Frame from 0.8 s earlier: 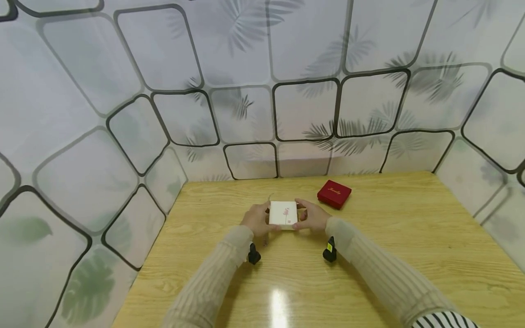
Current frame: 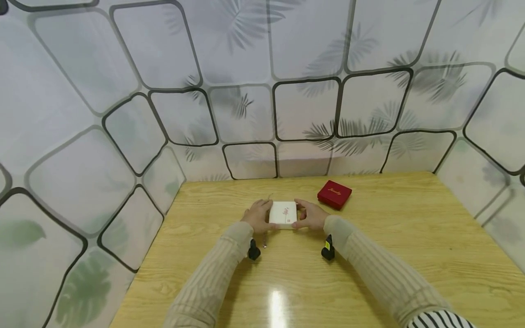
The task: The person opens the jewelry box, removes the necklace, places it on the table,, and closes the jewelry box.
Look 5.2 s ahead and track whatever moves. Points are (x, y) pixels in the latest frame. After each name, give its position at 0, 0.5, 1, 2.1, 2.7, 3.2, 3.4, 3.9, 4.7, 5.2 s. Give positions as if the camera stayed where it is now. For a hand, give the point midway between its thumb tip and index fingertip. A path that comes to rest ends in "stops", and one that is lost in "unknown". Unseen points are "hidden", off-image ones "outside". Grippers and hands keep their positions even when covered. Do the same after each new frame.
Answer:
left hand: (276, 212) (277, 212) (277, 212) (277, 212) (278, 211) (283, 211) (286, 211) (290, 212) (296, 214) (300, 216)
right hand: (292, 211) (292, 211) (293, 211) (294, 212) (295, 211) (300, 212) (306, 209) (323, 197) (341, 196) (340, 196)

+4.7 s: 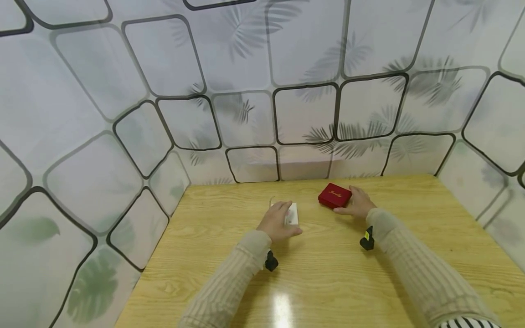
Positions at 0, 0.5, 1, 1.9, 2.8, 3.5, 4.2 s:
red box lid with gold lettering: (335, 195) (335, 195) (334, 200) (336, 216) (328, 239) (322, 247) (315, 252)
red jewelry box base: (332, 203) (332, 202) (331, 207) (334, 224) (328, 249) (323, 258) (316, 263)
left hand: (296, 215) (300, 217) (302, 219) (314, 227) (317, 236) (311, 247) (304, 250)
right hand: (341, 198) (340, 198) (339, 202) (344, 217) (335, 239) (330, 246) (319, 250)

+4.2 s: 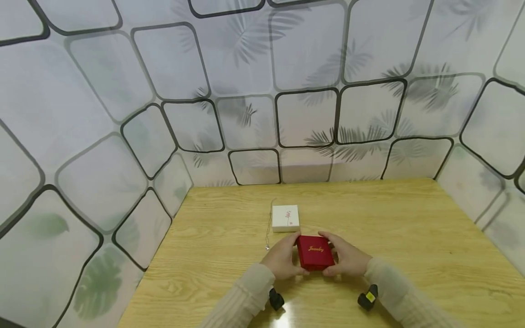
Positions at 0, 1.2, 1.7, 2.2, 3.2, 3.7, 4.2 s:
red jewelry box base: (317, 262) (311, 271) stops
left hand: (305, 250) (301, 260) stops
right hand: (319, 250) (311, 265) (311, 265) (311, 264) (317, 263) stops

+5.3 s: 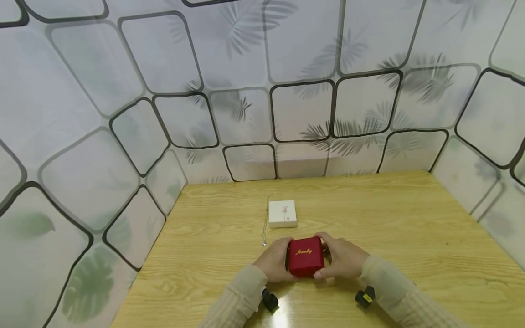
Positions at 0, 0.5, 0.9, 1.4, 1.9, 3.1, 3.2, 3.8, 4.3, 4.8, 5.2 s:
red box lid with gold lettering: (305, 254) (305, 253) (306, 254) (304, 250) (308, 247) (349, 209) (348, 208) (348, 212) stops
red jewelry box base: (306, 272) (306, 272) (307, 274) (307, 273) (307, 271) (309, 261) stops
right hand: (313, 254) (313, 252) (313, 253) (311, 249) (315, 241) (356, 210) (357, 210) (356, 213) (357, 215) (349, 208) (320, 227)

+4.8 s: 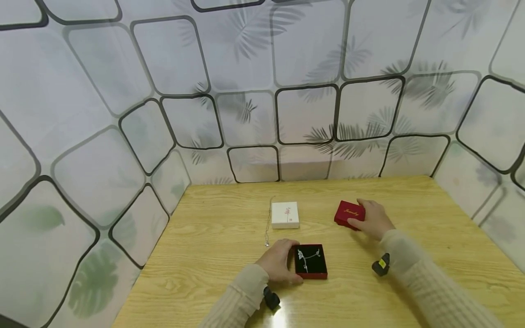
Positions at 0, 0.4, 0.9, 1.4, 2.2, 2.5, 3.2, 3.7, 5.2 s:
right hand: (351, 210) (323, 228) (306, 249) (304, 256) stops

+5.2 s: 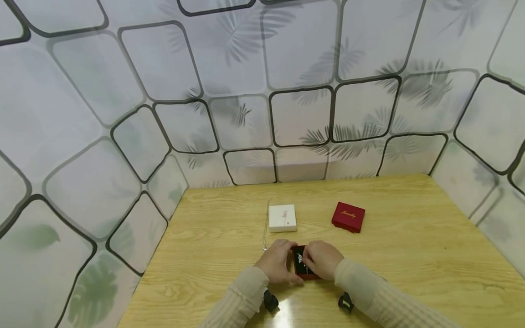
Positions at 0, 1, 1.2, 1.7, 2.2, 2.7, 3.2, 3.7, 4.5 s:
right hand: (304, 261) (306, 257) (306, 256) (307, 257) (307, 257) (309, 249) stops

